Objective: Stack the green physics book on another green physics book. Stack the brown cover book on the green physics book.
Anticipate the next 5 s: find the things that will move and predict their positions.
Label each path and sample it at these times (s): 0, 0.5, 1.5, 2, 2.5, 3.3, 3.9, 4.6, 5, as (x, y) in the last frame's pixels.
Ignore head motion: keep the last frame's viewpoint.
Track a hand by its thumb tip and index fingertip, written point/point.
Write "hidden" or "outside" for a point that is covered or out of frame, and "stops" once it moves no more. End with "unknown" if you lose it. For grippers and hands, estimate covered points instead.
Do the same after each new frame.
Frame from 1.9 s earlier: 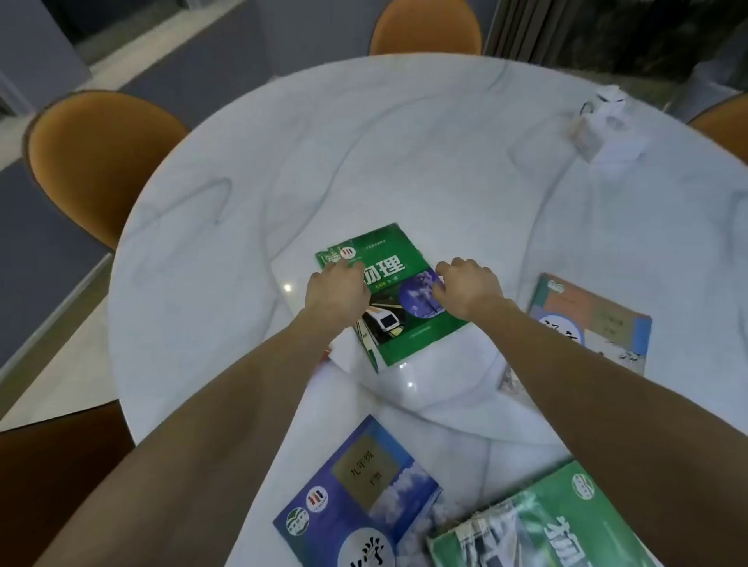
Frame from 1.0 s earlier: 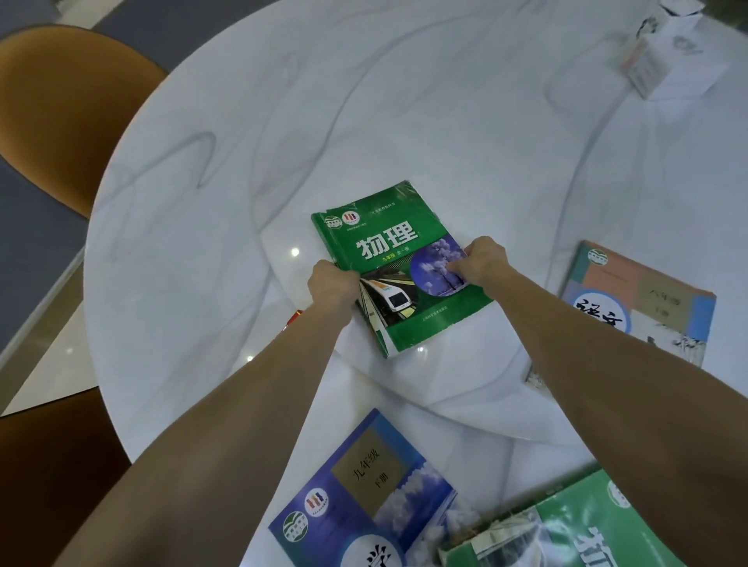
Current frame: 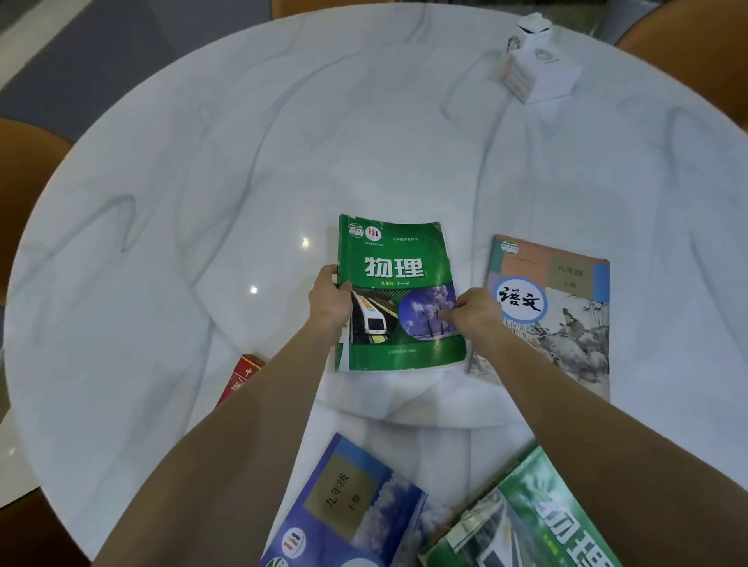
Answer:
brown cover Chinese textbook: (547, 316) (547, 316) (547, 316) (547, 316) (552, 322) (490, 282) (399, 291) (397, 297) (397, 297)
left hand: (342, 283)/(341, 271) (340, 296)/(335, 295) (482, 316)/(473, 304) (506, 327)/(500, 303) (494, 308)/(490, 304) (426, 276)/(419, 258) (337, 289)/(343, 283) (339, 305)/(336, 303) (344, 300)/(337, 293)
right hand: (441, 315)/(448, 317) (450, 316)/(461, 310) (590, 346)/(594, 334) (604, 357)/(611, 342) (598, 357)/(613, 352) (546, 302)/(557, 301) (453, 296)/(451, 298) (456, 304)/(459, 320) (460, 306)/(463, 310)

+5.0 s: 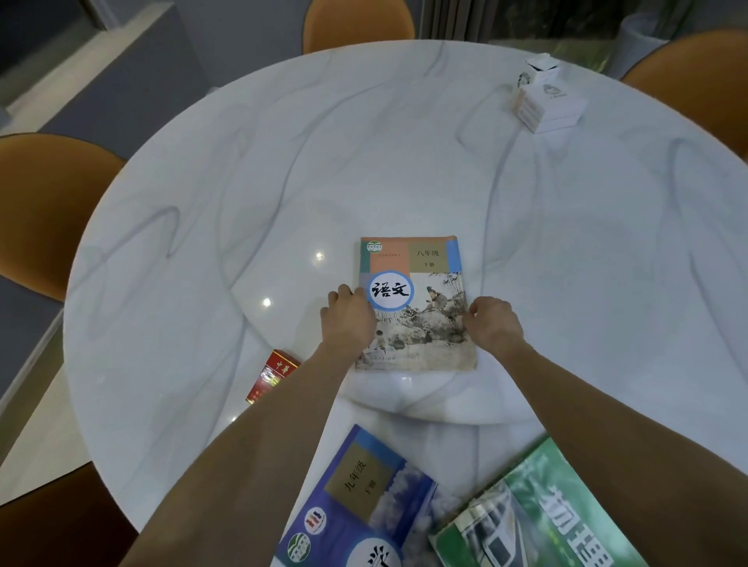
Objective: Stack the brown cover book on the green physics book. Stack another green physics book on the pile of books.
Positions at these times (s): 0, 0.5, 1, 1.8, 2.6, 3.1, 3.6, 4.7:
brown cover Chinese textbook: (414, 303) (432, 334) stops
glossy green physics book: (540, 526) (540, 526) (540, 526) (532, 535) (543, 526) (535, 477) (499, 411) (415, 292)
left hand: (366, 304)/(360, 297) (447, 344)/(440, 330) (527, 454)/(520, 436) (522, 478)/(519, 460) (540, 484)/(560, 455) (514, 433)/(524, 404) (444, 370)/(444, 344) (368, 278)/(364, 267)
right hand: (470, 312)/(473, 317) (518, 366)/(522, 362) (603, 523)/(606, 513) outside outside (607, 557)/(614, 539) (576, 439)/(585, 420) (463, 283)/(467, 274)

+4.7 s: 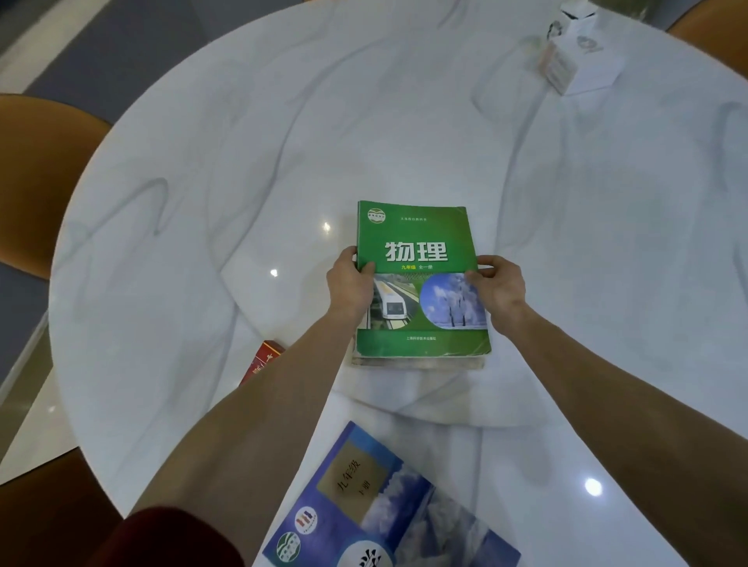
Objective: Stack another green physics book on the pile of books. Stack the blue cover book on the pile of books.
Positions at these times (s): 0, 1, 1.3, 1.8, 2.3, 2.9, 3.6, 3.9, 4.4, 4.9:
blue chemistry book: (386, 514) (386, 514) (386, 514) (386, 514) (386, 514) (407, 500) (403, 503) (375, 499) (382, 411) (406, 305)
left hand: (367, 265)/(363, 251) (366, 276)/(362, 275) (368, 274)/(360, 271) (397, 311)/(396, 293) (354, 417)/(350, 394) outside/(276, 561) outside/(291, 555) outside/(271, 527) (313, 449)/(296, 400) (340, 301)/(328, 268)
right hand: (472, 272)/(477, 261) (476, 283)/(474, 278) (476, 282)/(474, 281) (487, 320)/(492, 315) (441, 435)/(443, 417) (412, 504)/(431, 470) (415, 504)/(433, 491) (411, 501)/(425, 495) (451, 423)/(461, 413) (476, 308)/(475, 291)

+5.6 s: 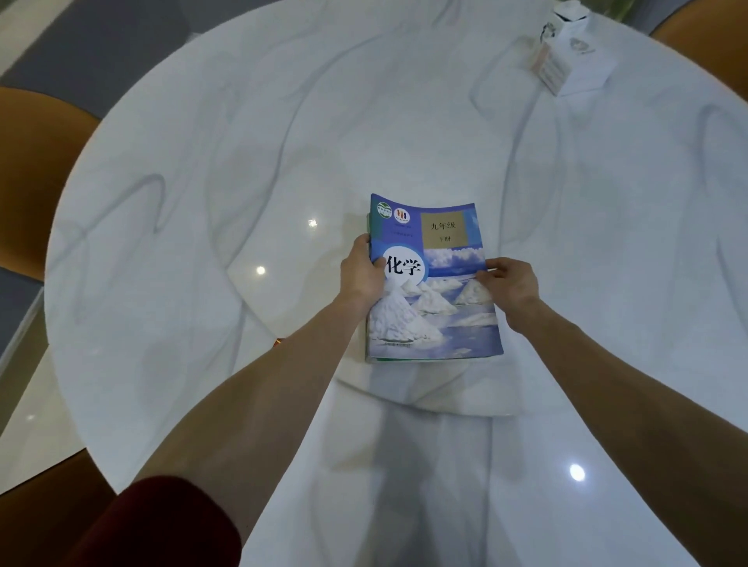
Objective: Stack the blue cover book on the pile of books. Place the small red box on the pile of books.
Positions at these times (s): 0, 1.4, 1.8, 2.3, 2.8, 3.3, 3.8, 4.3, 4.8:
small red box: (278, 341) (278, 341) (278, 341) (278, 341) (289, 372) (290, 365) (357, 320) (511, 304) (699, 340)
left hand: (375, 261)/(373, 242) (362, 275)/(360, 264) (312, 305)/(318, 268) (257, 395)/(270, 340) (270, 397)/(292, 350) (290, 401)/(290, 352) (362, 360)/(354, 308) (537, 348)/(528, 294) (739, 385)/(721, 328)
right hand: (480, 273)/(479, 267) (492, 262)/(499, 253) (418, 280)/(421, 268) (310, 372)/(316, 356) (296, 387)/(309, 374) (304, 368)/(307, 354) (371, 324)/(374, 305) (554, 315)/(545, 302) outside/(738, 334)

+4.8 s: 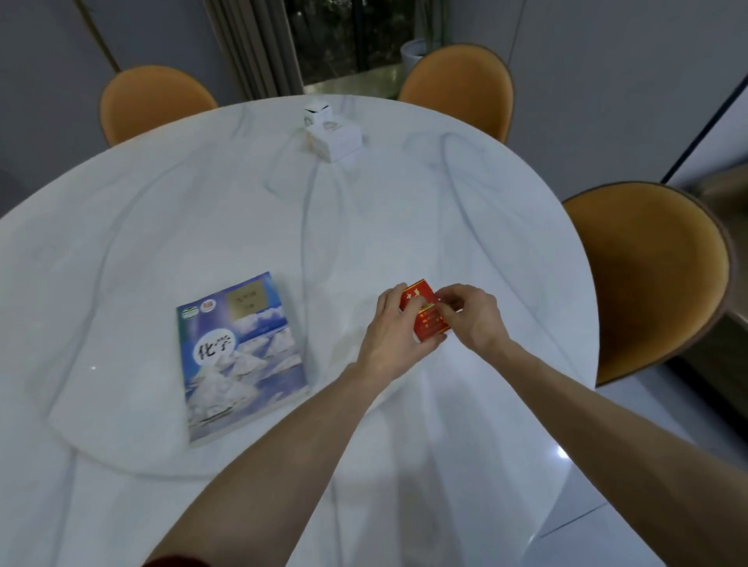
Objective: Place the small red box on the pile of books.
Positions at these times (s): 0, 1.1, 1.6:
small red box: (425, 310) (513, 299) (511, 300)
left hand: (444, 333)/(425, 297) (528, 313)/(511, 288) (526, 317)/(508, 290)
right hand: (442, 303)/(437, 296) (531, 294)/(521, 290) (527, 295)/(520, 291)

